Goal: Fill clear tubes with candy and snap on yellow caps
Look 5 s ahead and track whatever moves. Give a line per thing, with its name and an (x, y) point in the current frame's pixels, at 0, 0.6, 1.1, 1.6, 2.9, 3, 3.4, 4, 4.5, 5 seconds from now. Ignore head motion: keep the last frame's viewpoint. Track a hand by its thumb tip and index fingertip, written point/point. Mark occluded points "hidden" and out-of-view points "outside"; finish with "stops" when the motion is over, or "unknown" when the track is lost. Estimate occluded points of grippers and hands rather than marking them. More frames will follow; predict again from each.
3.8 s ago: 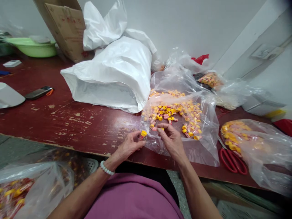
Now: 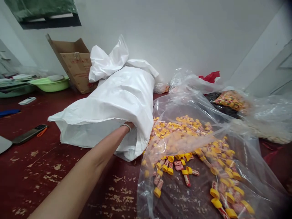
bunch of clear tubes: hidden hidden (128, 149) (126, 173) (104, 176) (102, 176) (114, 181) (102, 193) outside outside

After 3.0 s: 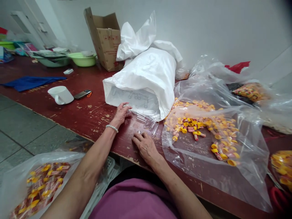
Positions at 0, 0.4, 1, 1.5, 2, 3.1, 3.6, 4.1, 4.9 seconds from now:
bunch of clear tubes: (139, 124) (147, 128) (143, 128) (146, 139) (140, 137) (157, 149) (159, 149) (163, 150) (167, 152)
yellow-capped candy stick: hidden hidden hidden hidden (178, 139) (166, 148) (164, 148) (169, 149) hidden
left hand: (131, 107)/(129, 103) (141, 123)/(144, 118) (139, 123)/(137, 116) (151, 147)/(152, 132) (151, 143)/(146, 136) (164, 156)/(163, 152) (168, 157)/(163, 152) (171, 159)/(166, 152) (171, 159)/(170, 154)
right hand: (136, 143)/(132, 140) (147, 148)/(140, 141) (151, 144)/(152, 135) (151, 144)/(150, 135) (181, 141)/(174, 136) (181, 151)/(175, 144) (178, 155)/(169, 146) (195, 135)/(195, 134) (173, 152)/(171, 147)

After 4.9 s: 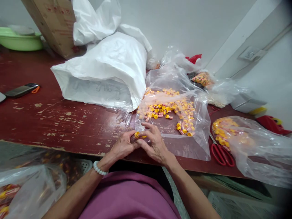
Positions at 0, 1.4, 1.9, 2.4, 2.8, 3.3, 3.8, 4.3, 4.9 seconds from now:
bunch of clear tubes: (137, 137) (136, 138) (135, 137) (129, 143) (101, 155) outside hidden hidden hidden
bunch of clear tubes: hidden hidden hidden hidden hidden hidden hidden (117, 113) (105, 119)
left hand: (142, 143)/(141, 139) (146, 146)/(143, 141) (143, 147)/(144, 139) (137, 155)/(138, 147) (109, 165)/(110, 158) outside (10, 182)/outside (109, 113)/(116, 109) (102, 119)/(103, 111)
right hand: (142, 136)/(141, 133) (131, 155)/(134, 138) (133, 150)/(139, 130) (126, 157)/(124, 139) (104, 175)/(103, 144) (119, 153)/(117, 140) (126, 138)/(122, 132) (131, 125)/(124, 118) (129, 122)/(129, 118)

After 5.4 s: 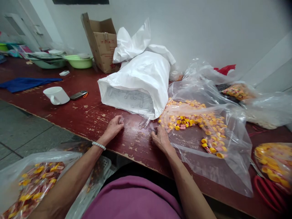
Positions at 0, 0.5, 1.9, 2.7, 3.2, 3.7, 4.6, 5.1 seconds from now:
bunch of clear tubes: (121, 122) (142, 122) (143, 138) (138, 135) hidden hidden (152, 144) (156, 151)
yellow-capped candy stick: hidden hidden hidden hidden hidden hidden (189, 138) (164, 146)
left hand: (123, 124)/(124, 117) (140, 122)/(146, 122) (143, 141)/(150, 133) (142, 138)/(144, 128) unknown
right hand: (154, 132)/(154, 130) (155, 130)/(154, 129) (152, 135)/(153, 129) (183, 129)/(181, 127) outside/(289, 186) outside (190, 139)/(190, 134) (168, 149)/(166, 146)

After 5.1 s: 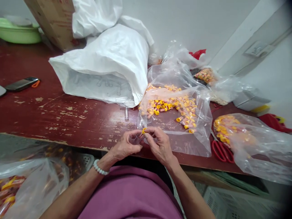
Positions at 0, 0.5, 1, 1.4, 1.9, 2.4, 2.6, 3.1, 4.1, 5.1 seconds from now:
bunch of clear tubes: (136, 139) (131, 131) (129, 133) (133, 135) (133, 135) (133, 134) (132, 132) (134, 137) (132, 132) (136, 136)
yellow-capped candy stick: (143, 132) (136, 127) (134, 129) hidden hidden hidden hidden hidden hidden hidden
yellow-capped candy stick: hidden hidden (152, 113) (139, 129) hidden hidden hidden hidden hidden hidden
left hand: (141, 148)/(147, 137) (139, 139)/(139, 132) (137, 140)/(137, 130) (138, 144)/(142, 133) (136, 145)/(140, 136) (137, 144)/(139, 135) (136, 143)/(138, 135) (138, 144)/(143, 134) (136, 139)/(138, 135) (139, 144)/(140, 141)
right hand: (147, 134)/(145, 132) (157, 117)/(153, 116) (150, 113)/(153, 114) (137, 132)/(140, 129) (133, 145)/(133, 134) (139, 140)/(138, 129) (163, 114)/(161, 111) (136, 144)/(133, 131) (165, 112)/(165, 109) (145, 140)/(134, 134)

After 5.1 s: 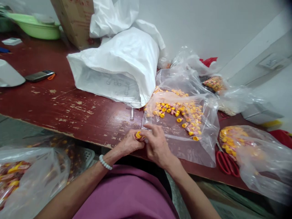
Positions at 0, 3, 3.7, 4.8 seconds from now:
left hand: (142, 145)/(143, 142) (2, 163)/outside (124, 101)/(130, 96) (121, 103)/(129, 102)
right hand: (148, 141)/(139, 134) (128, 115)/(128, 107) (135, 128)/(129, 118) (137, 126)/(134, 121)

